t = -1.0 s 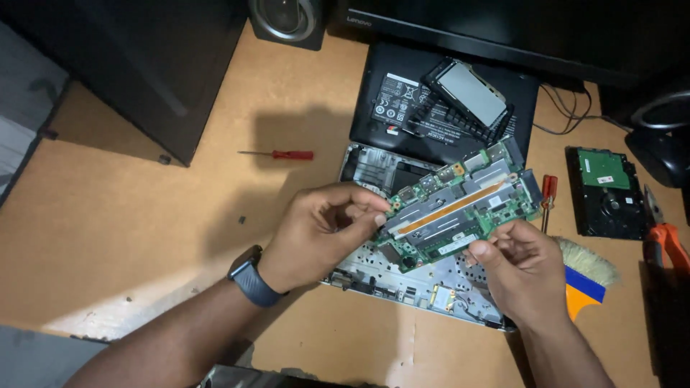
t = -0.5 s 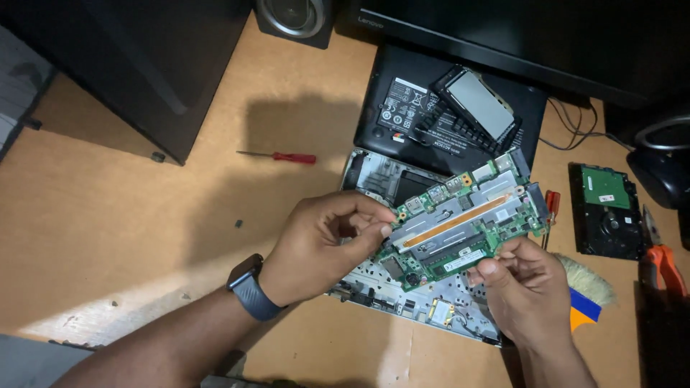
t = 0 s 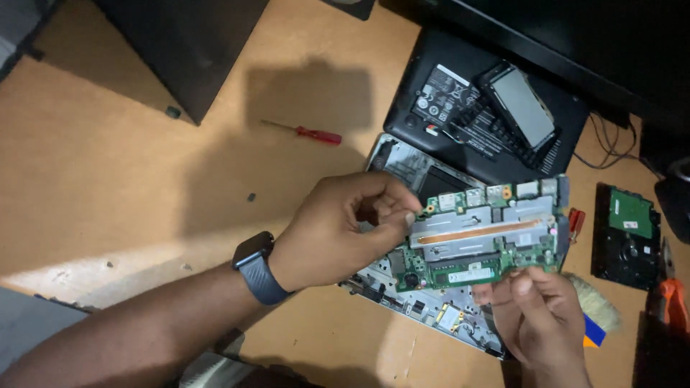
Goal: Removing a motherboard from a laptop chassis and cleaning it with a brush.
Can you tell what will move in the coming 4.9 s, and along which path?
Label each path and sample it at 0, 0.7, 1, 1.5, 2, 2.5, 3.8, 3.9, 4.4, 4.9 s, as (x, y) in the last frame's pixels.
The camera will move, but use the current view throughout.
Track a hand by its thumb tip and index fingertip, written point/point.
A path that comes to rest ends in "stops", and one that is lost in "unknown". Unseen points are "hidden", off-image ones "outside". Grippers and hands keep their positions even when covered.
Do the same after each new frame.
green laptop motherboard with copper heat pipe: (481, 234) (474, 248) (475, 248) (474, 248) (500, 236) (505, 231) (507, 229) (509, 231) stops
left hand: (406, 218)/(414, 215) (399, 215)/(410, 203) (396, 219)/(407, 206) (398, 219)/(405, 212) (407, 225)/(427, 198) (414, 244)/(390, 238) (425, 260)/(425, 226) (425, 256)/(423, 231) (427, 256)/(427, 226) (427, 260)/(420, 237)
right hand: (518, 283)/(507, 274) (499, 287)/(495, 281) (497, 288)/(492, 282) (497, 288)/(502, 299) (529, 287)/(549, 322) (527, 282)/(530, 267) (530, 283)/(545, 274) (527, 288)/(558, 313) (529, 285)/(520, 296) (523, 284)/(531, 254)

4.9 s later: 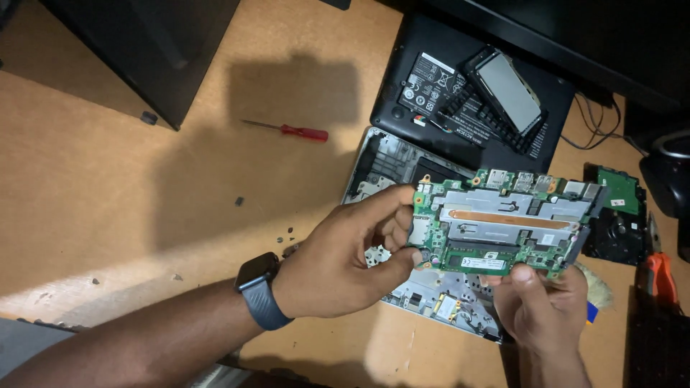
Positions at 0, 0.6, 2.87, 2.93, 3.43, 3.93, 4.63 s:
green laptop motherboard with copper heat pipe: (501, 223) (512, 238) (524, 204) (525, 207) (533, 209) (516, 220) (493, 241)
left hand: (420, 255)/(412, 233) (417, 241)/(417, 223) (503, 72)/(512, 42) (494, 68)/(504, 37) unknown
right hand: (517, 270)/(523, 239) (522, 293)/(566, 238) (536, 245)/(538, 268) (538, 248)/(547, 278) (542, 253)/(537, 260) (530, 261)/(517, 262) (517, 285)/(522, 252)

